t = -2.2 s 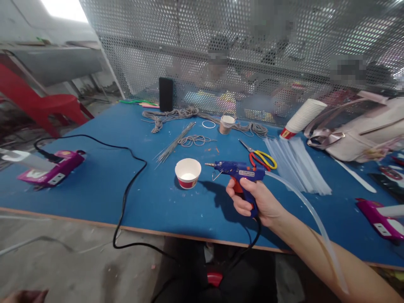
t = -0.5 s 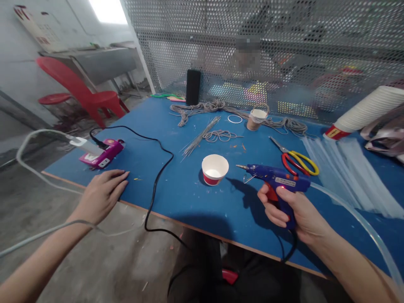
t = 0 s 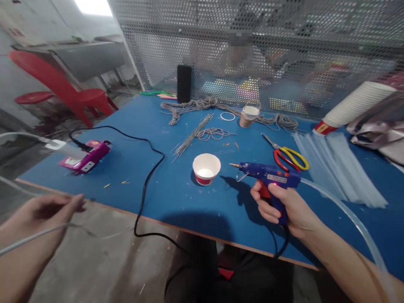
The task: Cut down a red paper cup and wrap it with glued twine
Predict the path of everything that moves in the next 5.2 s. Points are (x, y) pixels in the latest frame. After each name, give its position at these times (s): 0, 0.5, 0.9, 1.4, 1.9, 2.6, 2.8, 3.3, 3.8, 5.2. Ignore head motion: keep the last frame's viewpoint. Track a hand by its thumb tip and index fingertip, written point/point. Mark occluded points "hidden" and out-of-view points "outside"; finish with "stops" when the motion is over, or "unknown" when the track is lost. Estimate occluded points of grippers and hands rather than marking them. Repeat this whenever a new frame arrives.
blue hot glue gun: (271, 176) (266, 177) (261, 186) (259, 189) (259, 187) (252, 193) stops
cut-down red and white paper cup: (206, 169) (206, 169) (210, 171) (213, 179) (210, 179) (211, 178) stops
right hand: (267, 184)/(255, 190) (260, 188)/(250, 192) (252, 199)/(245, 199) (248, 202)/(244, 203) (249, 198)/(246, 205) (243, 205)/(248, 210) (248, 204)/(257, 214) (249, 202)/(259, 213) (248, 203)/(258, 214) (245, 204)/(248, 210)

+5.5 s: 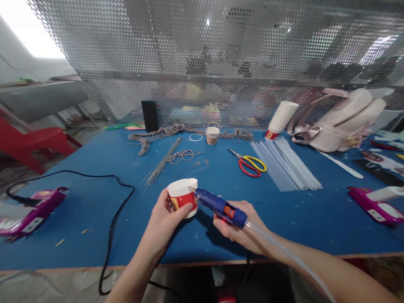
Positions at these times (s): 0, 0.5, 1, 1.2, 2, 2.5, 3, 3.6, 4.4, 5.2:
right hand: (214, 222)/(220, 227) (214, 224)/(228, 229) (217, 221)/(232, 227) (217, 219)/(232, 226) (216, 221)/(231, 228) (217, 220)/(233, 227) (216, 219)/(228, 227) (219, 216)/(235, 226) (218, 218)/(235, 229) (216, 220)/(233, 230)

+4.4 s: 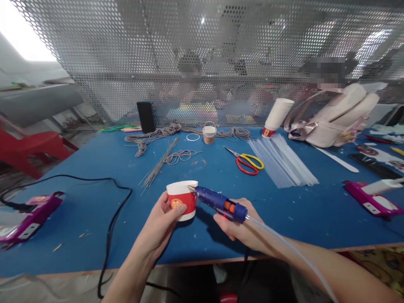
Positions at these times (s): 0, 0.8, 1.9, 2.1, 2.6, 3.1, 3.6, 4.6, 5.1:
blue hot glue gun: (222, 204) (221, 206) (217, 210) (220, 207) (221, 203) (223, 199) (220, 205) (223, 197) (217, 208)
left hand: (190, 203)/(185, 186) (189, 204)/(187, 188) (194, 204)/(189, 187) (192, 204)/(186, 186) (191, 204)/(188, 186) (190, 204)/(189, 191) (191, 203)/(188, 187) (186, 203)/(188, 195) (194, 202)/(185, 189)
right hand: (215, 217)/(232, 227) (213, 219)/(230, 228) (211, 224)/(227, 229) (213, 219)/(229, 228) (215, 218)/(232, 229) (216, 214)/(232, 225) (213, 219)/(222, 224) (217, 210)/(229, 227) (211, 223)/(226, 229)

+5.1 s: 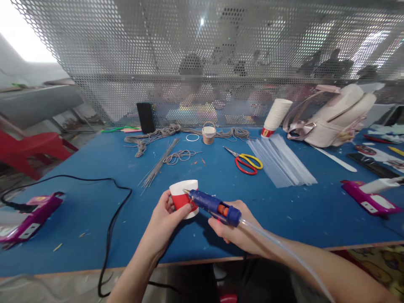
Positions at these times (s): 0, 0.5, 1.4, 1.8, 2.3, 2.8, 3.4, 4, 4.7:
blue hot glue gun: (216, 208) (215, 212) (221, 203) (222, 198) (218, 203) (217, 206) (213, 214) (218, 202) (222, 199)
left hand: (193, 202)/(184, 189) (192, 201)/(174, 189) (189, 199)/(177, 190) (184, 199)/(184, 189) (187, 203)/(186, 190) (190, 204)/(187, 188) (189, 203)/(187, 187) (192, 205)/(189, 188) (188, 207)/(183, 186)
right hand: (210, 222)/(225, 228) (211, 224)/(228, 229) (215, 216)/(227, 224) (215, 212)/(227, 227) (214, 216)/(228, 224) (212, 220)/(227, 227) (208, 229)/(216, 228) (215, 215)/(228, 222) (217, 212)/(230, 223)

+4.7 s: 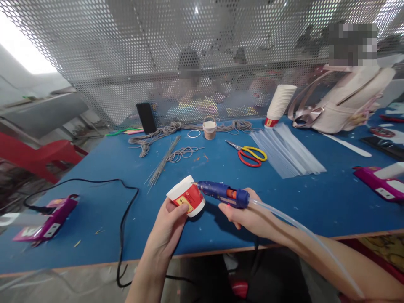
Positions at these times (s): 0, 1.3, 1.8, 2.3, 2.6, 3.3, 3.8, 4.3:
blue hot glue gun: (224, 194) (221, 205) (219, 204) (221, 206) (221, 205) (212, 216) (215, 217) (219, 214)
right hand: (220, 206)/(233, 216) (218, 216)/(234, 221) (218, 216)/(233, 220) (218, 218)/(234, 223) (218, 219)/(233, 226) (211, 227)/(226, 233) (212, 228)/(227, 233) (215, 226)/(231, 231)

